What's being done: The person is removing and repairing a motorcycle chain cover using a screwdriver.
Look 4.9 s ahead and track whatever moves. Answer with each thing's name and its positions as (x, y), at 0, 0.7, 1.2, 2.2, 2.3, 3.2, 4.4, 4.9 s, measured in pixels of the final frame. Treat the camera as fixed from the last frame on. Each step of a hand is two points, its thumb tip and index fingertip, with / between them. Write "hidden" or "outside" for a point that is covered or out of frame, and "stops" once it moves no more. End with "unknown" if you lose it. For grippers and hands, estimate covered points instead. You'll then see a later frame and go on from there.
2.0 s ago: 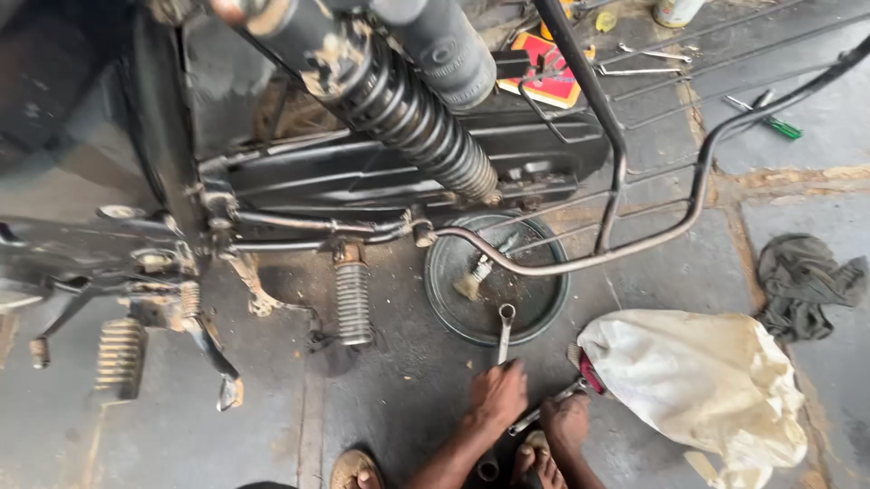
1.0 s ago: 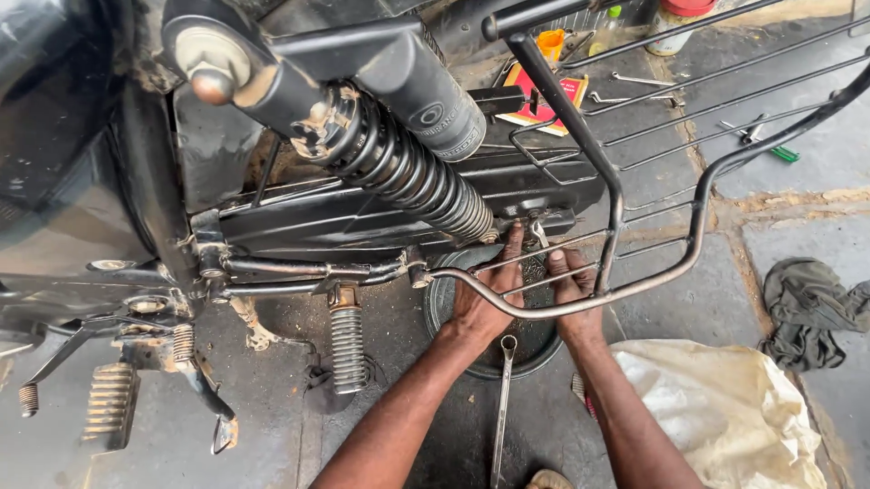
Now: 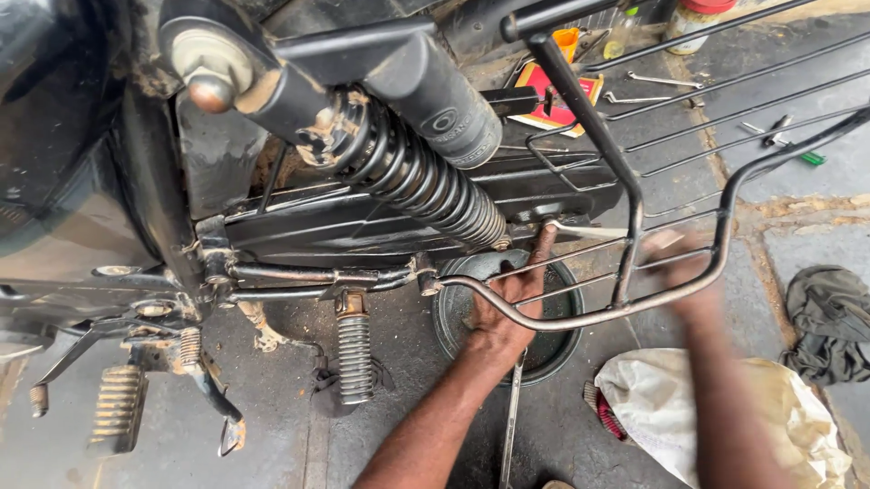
slim ring spanner: (618, 235) (598, 274) (573, 258) (609, 233) (610, 232) (613, 228) (605, 236) (605, 236)
left hand: (528, 281)/(546, 226) (570, 301)/(562, 269) (538, 281)/(539, 229) (527, 281)/(532, 228) (535, 285)/(539, 231) (522, 289)/(540, 236) (523, 284)/(536, 224) (523, 288)/(541, 230)
right hand: (654, 247)/(657, 250) (632, 243)/(619, 250) (551, 243)/(557, 227) (672, 237)/(679, 236) (670, 230)/(681, 223) (683, 218)/(676, 221) (694, 231)/(689, 239) (659, 242)/(661, 246)

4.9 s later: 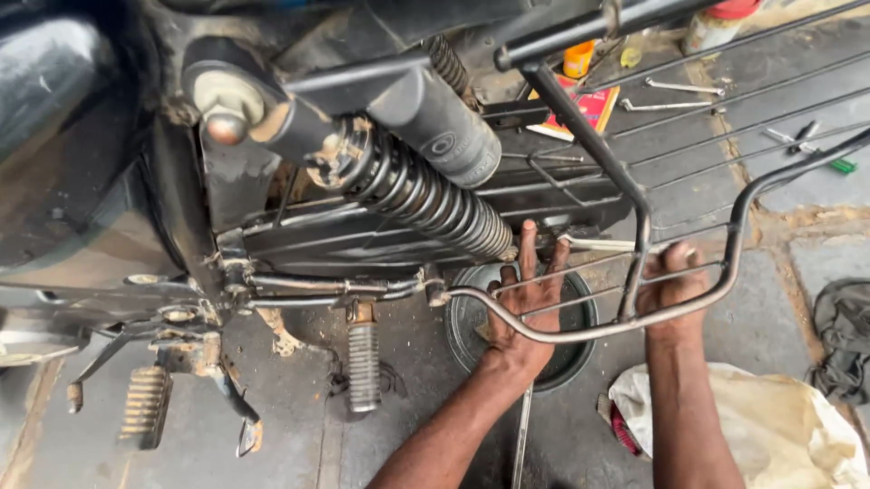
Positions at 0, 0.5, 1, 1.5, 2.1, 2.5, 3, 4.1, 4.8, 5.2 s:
slim ring spanner: (625, 246) (574, 288) (628, 248) (598, 274) (674, 245) (583, 361) (483, 452) (466, 480) (466, 475) (471, 486)
left hand: (540, 299)/(558, 241) (571, 296)/(554, 239) (545, 299)/(547, 248) (548, 296)/(548, 241) (569, 318)/(563, 258) (552, 317)/(559, 320) (510, 458)/(501, 460) outside/(508, 470) (495, 488)/(501, 452) outside/(508, 468)
right hand: (684, 252)/(685, 257) (592, 304)/(580, 292) (692, 262)/(697, 255) (627, 288)/(610, 287) (736, 244)/(752, 241) (626, 369)/(609, 335) (547, 242)/(560, 252) (564, 237)/(574, 245) (554, 234)/(559, 249) (553, 238)/(562, 237)

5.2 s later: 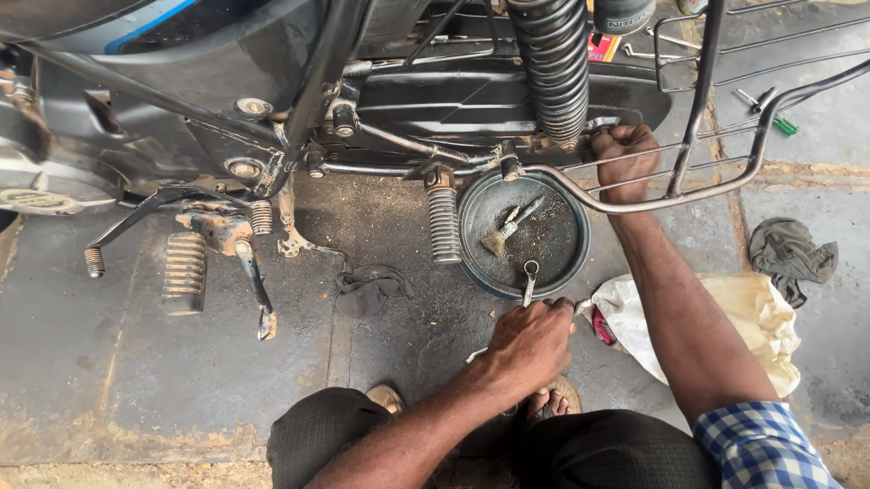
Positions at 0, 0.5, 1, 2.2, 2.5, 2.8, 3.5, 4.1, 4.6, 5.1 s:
slim ring spanner: (529, 333) (526, 328) (525, 328) (536, 287) (563, 281) (611, 204) (589, 205) (632, 163) (569, 209) (574, 205)
left hand: (566, 335)/(560, 318) (557, 330)/(554, 317) (553, 334)/(552, 315) (547, 243)/(538, 261) (568, 247)/(569, 269) (574, 247)/(572, 182) (572, 213)/(587, 162) (578, 200)/(579, 143) (562, 209)/(575, 153) (558, 212)/(574, 152)
right hand: (600, 135)/(610, 134) (604, 138)/(607, 141) (602, 135)/(605, 139) (578, 228)/(573, 210) (564, 285)/(556, 294) (611, 211)/(604, 213) (591, 206)/(580, 204) (638, 175)/(645, 164) (565, 203)/(553, 211) (576, 198)/(566, 208)

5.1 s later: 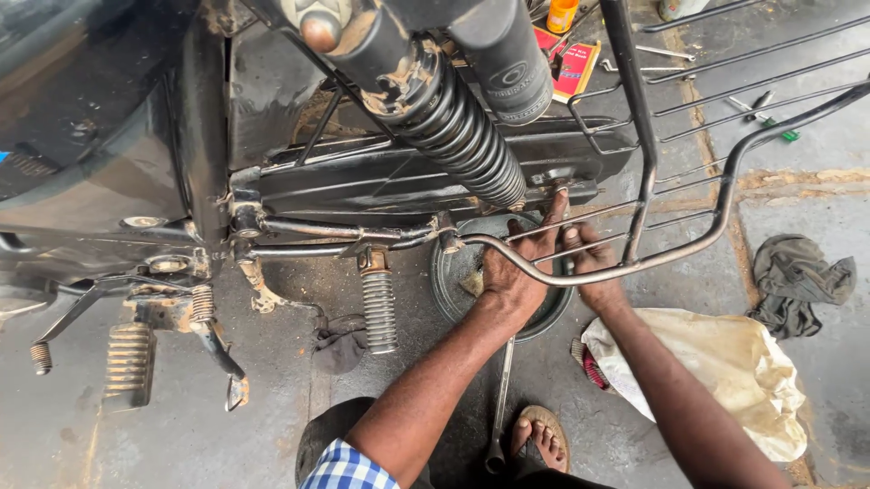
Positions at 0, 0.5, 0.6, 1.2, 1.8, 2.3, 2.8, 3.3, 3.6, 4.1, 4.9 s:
slim ring spanner: (568, 238) (608, 214) (591, 244) (516, 350) (510, 362) (555, 296) (528, 253) (508, 245) (556, 244) (573, 264) (350, 269)
left hand: (549, 250)/(559, 191) (588, 236)/(569, 209) (574, 224)/(562, 214) (529, 314)/(529, 315) (498, 306)/(501, 311) (553, 269)/(518, 250) (499, 301)/(492, 284) (495, 313)/(487, 297) (497, 321)/(490, 307) (448, 326)/(437, 323) (272, 285)/(255, 241)
right hand: (569, 231)/(560, 239) (623, 218)/(625, 216) (595, 252)/(603, 253) (571, 186)/(582, 186) (559, 297)/(569, 291) (566, 290)/(550, 295) (549, 243)/(528, 255) (533, 235)/(507, 240) (561, 242)/(565, 232) (597, 274)/(595, 282) (358, 290)/(356, 299)

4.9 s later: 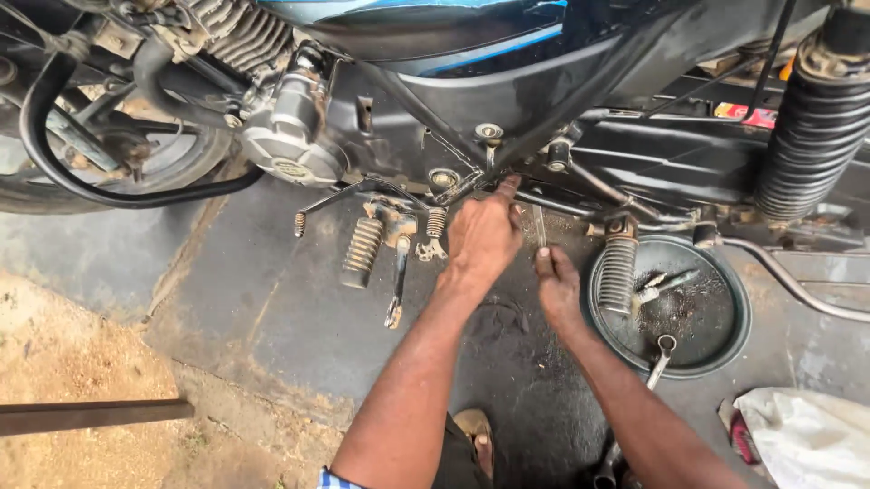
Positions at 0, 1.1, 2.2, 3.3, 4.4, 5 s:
slim ring spanner: (540, 231) (546, 198) (543, 255) (535, 432) (524, 350) (517, 225)
left hand: (512, 210)/(511, 172) (521, 221)/(505, 167) (502, 174)/(488, 158) (508, 146)/(522, 175) (514, 169)/(513, 177) (512, 194)/(508, 182)
right hand: (541, 251)/(533, 259) (566, 221)/(569, 218) (551, 276)/(564, 274) (581, 425)/(586, 425) (529, 378)/(526, 376) (521, 242)/(515, 238)

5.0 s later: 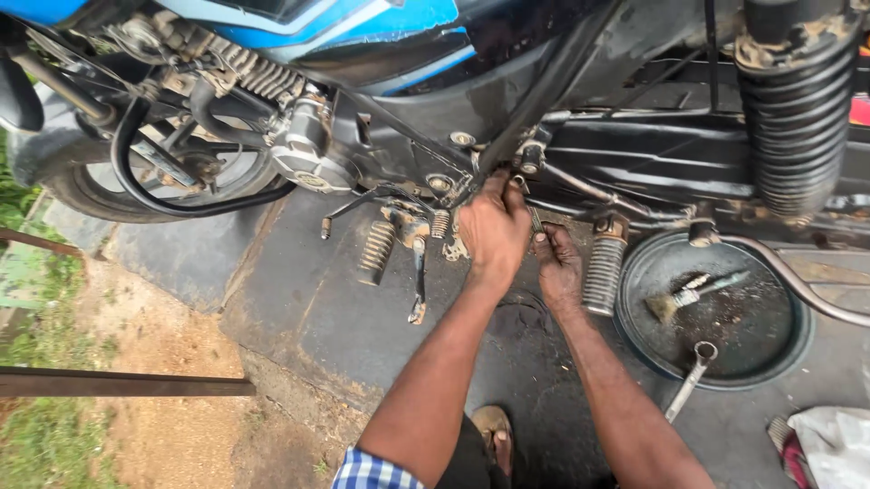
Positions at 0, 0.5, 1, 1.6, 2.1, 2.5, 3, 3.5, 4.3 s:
slim ring spanner: (534, 217) (529, 224) (537, 214) (548, 201) (550, 201) (552, 201) (520, 202) (528, 203) (539, 204)
left hand: (511, 185)/(509, 174) (515, 210)/(511, 180) (514, 222)/(510, 177) (526, 244)/(516, 191) (512, 235)/(511, 189) (530, 250)/(513, 187) (509, 239)/(506, 188) (504, 257)/(506, 187) (520, 252)/(509, 186)
right hand: (538, 234)/(532, 230) (523, 234)/(517, 227) (505, 230)/(500, 218) (560, 215)/(564, 222) (503, 229)/(498, 211) (570, 220)/(581, 219) (506, 226)/(504, 222) (493, 244)/(484, 228) (551, 220)/(555, 225)

